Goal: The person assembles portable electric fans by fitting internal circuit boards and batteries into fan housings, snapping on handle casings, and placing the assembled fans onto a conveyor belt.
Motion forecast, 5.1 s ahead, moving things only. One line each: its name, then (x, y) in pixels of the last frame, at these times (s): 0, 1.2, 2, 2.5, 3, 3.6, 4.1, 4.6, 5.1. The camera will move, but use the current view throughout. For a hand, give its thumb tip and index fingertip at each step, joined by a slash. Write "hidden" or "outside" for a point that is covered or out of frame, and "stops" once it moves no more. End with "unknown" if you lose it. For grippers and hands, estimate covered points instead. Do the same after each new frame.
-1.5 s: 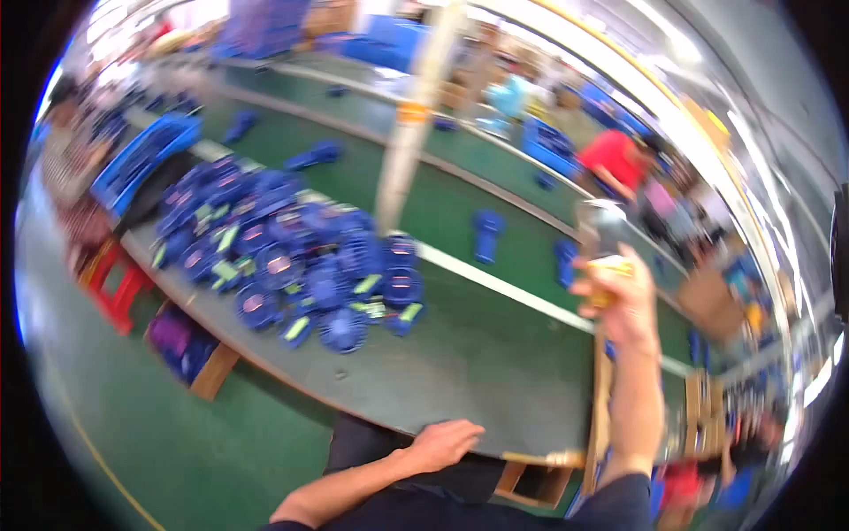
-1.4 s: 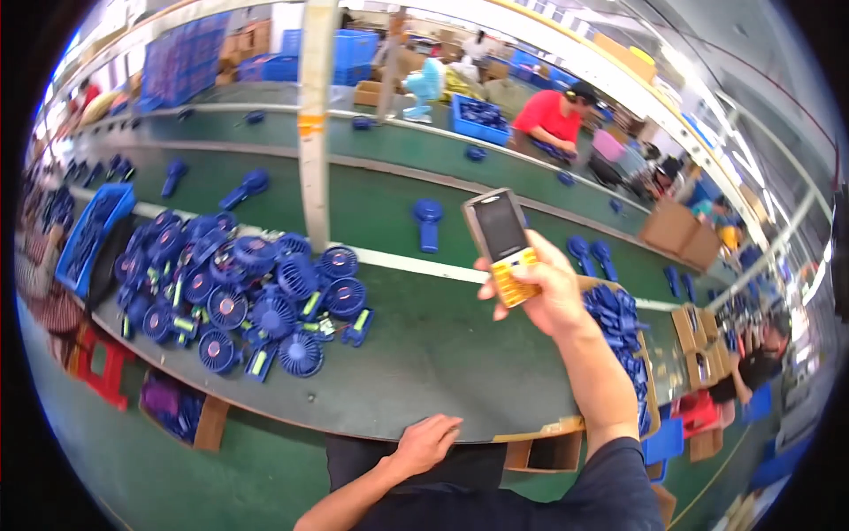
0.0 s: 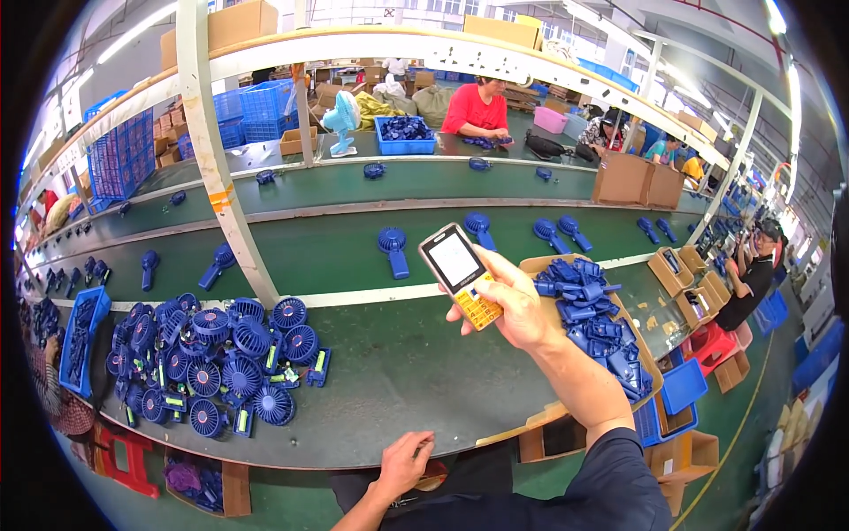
blue handheld fan: (289, 315) (289, 315) (289, 315) (289, 315) (293, 311) (321, 277) (455, 402) (454, 425) (475, 407)
left hand: (432, 445)/(430, 436) (444, 451)/(443, 440) (433, 447)/(431, 439) (368, 384)/(363, 369) (300, 323)/(272, 284) (326, 290)/(278, 252) (437, 429)/(443, 386) (437, 408)/(447, 397) (467, 470)/(462, 443)
right hand: (481, 282)/(458, 245) (489, 9)/(478, 11) (405, 329)/(390, 331) (450, 411)/(457, 389) (445, 413)/(449, 394) (447, 413)/(452, 391) (443, 420)/(465, 389) (450, 446)/(460, 415) (491, 398)/(479, 384)

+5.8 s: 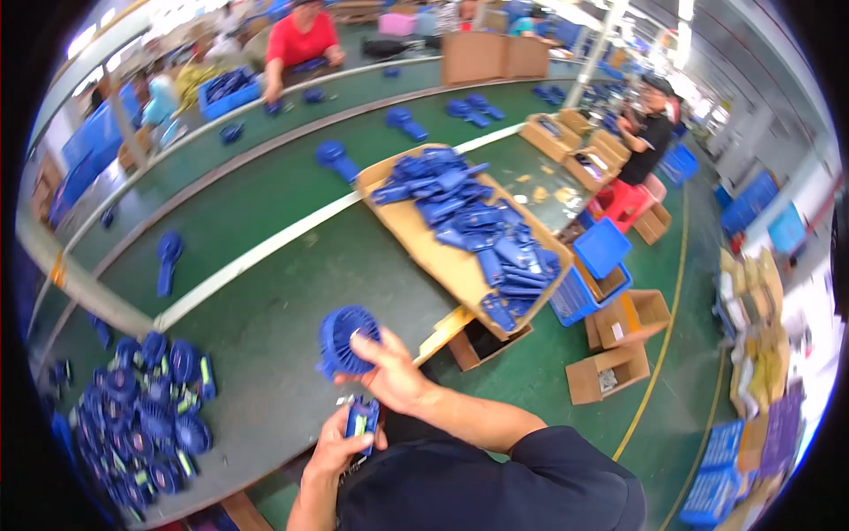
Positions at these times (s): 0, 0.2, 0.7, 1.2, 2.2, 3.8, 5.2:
blue handheld fan: (350, 349) (372, 329) (354, 411) (342, 380) (303, 388) (321, 397) (319, 395)
left hand: (373, 438)/(375, 418) (363, 418)/(362, 383) (342, 391)/(336, 380) (345, 405)/(358, 406) (309, 402)/(331, 398) (325, 413)/(342, 409) (334, 409)/(348, 404)
right hand: (359, 335)/(343, 325) (383, 317)/(372, 307) (353, 438)/(333, 372) (336, 386)/(331, 338) (339, 385)/(327, 358) (350, 415)/(345, 413) (347, 406)/(338, 404)

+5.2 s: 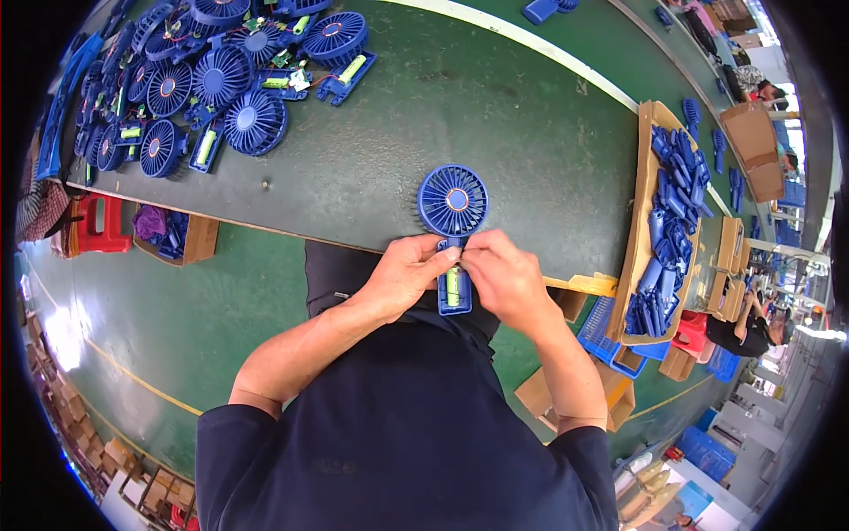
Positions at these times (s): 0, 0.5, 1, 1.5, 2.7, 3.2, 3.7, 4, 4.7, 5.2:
blue handheld fan: (452, 222) (451, 219) (455, 221) (451, 225) (437, 207) (458, 186) (454, 179) (461, 182) stops
blue fan handle cover: hidden hidden hidden hidden hidden hidden (639, 295) (637, 277) (628, 265) (639, 236)
left hand: (454, 250)/(463, 254) (449, 242)/(460, 246) (451, 243)/(464, 247) (453, 254)/(461, 258) (444, 245)/(457, 237) (459, 212)/(468, 207) (455, 197)/(463, 197) (458, 200)/(467, 202) (464, 206)/(472, 210) (462, 206)/(470, 209)
right hand: (473, 262)/(469, 253) (473, 254)/(470, 246) (472, 258)/(472, 253) (467, 264)/(471, 261) (457, 257)/(464, 228) (516, 236)/(523, 207) (640, 302)/(646, 296) (633, 285)/(638, 280) (628, 275)/(634, 264) (645, 235)/(650, 218)

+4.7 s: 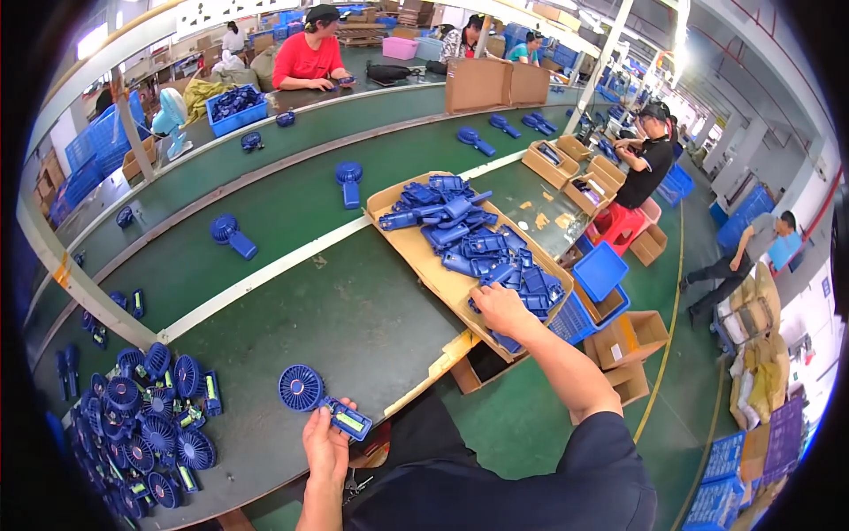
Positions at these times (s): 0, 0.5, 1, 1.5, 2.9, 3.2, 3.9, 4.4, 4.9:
blue fan handle cover: (476, 304) (422, 307) (359, 382) (366, 380) (343, 415) (344, 415) (346, 416) (356, 425) (359, 425)
left hand: (322, 408)/(332, 403) (322, 408)/(331, 404) (322, 414)/(330, 409) (327, 411)/(338, 403) (310, 417)/(337, 401) (311, 417)/(337, 402) (330, 413)/(341, 405) (329, 418)/(344, 407) (336, 417)/(350, 414)
right hand: (484, 308)/(479, 297) (426, 300)/(415, 288) (358, 379)/(355, 360) (375, 393)/(367, 365) (354, 422)/(342, 403) (354, 422)/(342, 403) (355, 426)/(343, 406) (357, 428)/(367, 436) (352, 416)/(370, 423)

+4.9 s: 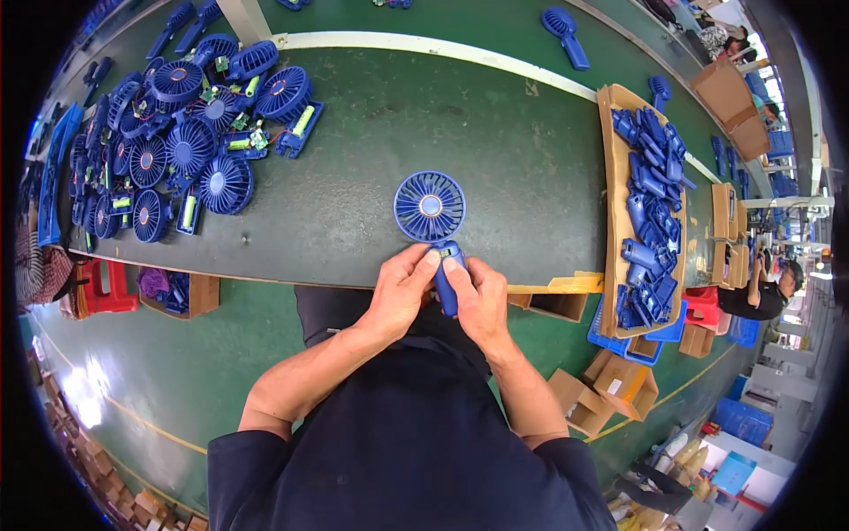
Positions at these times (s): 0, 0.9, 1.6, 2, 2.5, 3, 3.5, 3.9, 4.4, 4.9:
blue handheld fan: (434, 226) (431, 220) (417, 211) (421, 217) (422, 213) (420, 215) (451, 213) (450, 213) (484, 183) (426, 200)
blue fan handle cover: (447, 277) (459, 275) (427, 259) (427, 273) (429, 266) (422, 272) (459, 267) (458, 267) (500, 233) (457, 249)
left hand: (434, 253)/(448, 260) (420, 240)/(451, 235) (420, 235)/(435, 230) (412, 235)/(436, 237) (422, 237)/(437, 235) (410, 232)/(435, 234) (441, 246)/(464, 246) (439, 245)/(459, 250) (429, 245)/(450, 236) (444, 237)/(455, 216)
right hand: (449, 264)/(453, 282) (477, 261)/(456, 305) (415, 270)/(448, 272) (447, 278)/(425, 290) (417, 279)/(447, 264) (446, 282)/(423, 291) (451, 280)/(448, 274) (457, 273)/(446, 276) (516, 231)/(480, 240) (478, 239)/(441, 262)

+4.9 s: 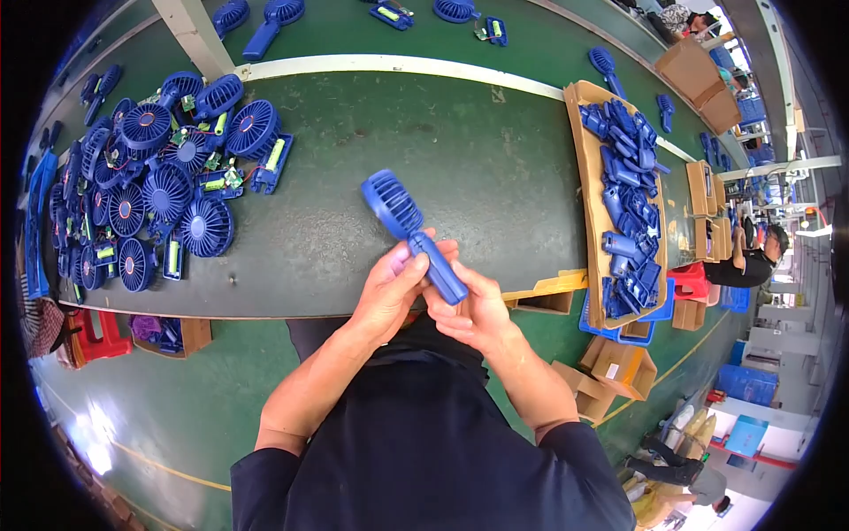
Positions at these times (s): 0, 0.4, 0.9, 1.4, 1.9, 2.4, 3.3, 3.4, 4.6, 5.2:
blue handheld fan: (405, 223) (403, 229) (393, 242) (385, 244) (381, 251) (406, 256) (392, 245) (396, 243) (397, 237) (413, 238)
blue fan handle cover: (440, 268) (429, 283) (437, 282) (440, 284) (477, 245) (477, 245) (475, 245) (476, 241) (430, 276) (432, 290)
left hand: (426, 259)/(435, 235) (413, 263)/(428, 248) (410, 270)/(425, 250) (399, 262)/(420, 251) (395, 269)/(410, 258) (410, 275)/(428, 274) (392, 257)/(421, 250) (383, 250)/(428, 245) (395, 252)/(434, 246) (411, 262)/(431, 258)
right hand: (460, 256)/(427, 282) (443, 287)/(425, 298) (429, 306)/(447, 267) (437, 301)/(463, 273) (460, 295)/(459, 282) (460, 314)/(442, 311) (475, 266)/(488, 235) (478, 259)/(490, 233) (434, 296)/(440, 268) (436, 299)/(434, 314)

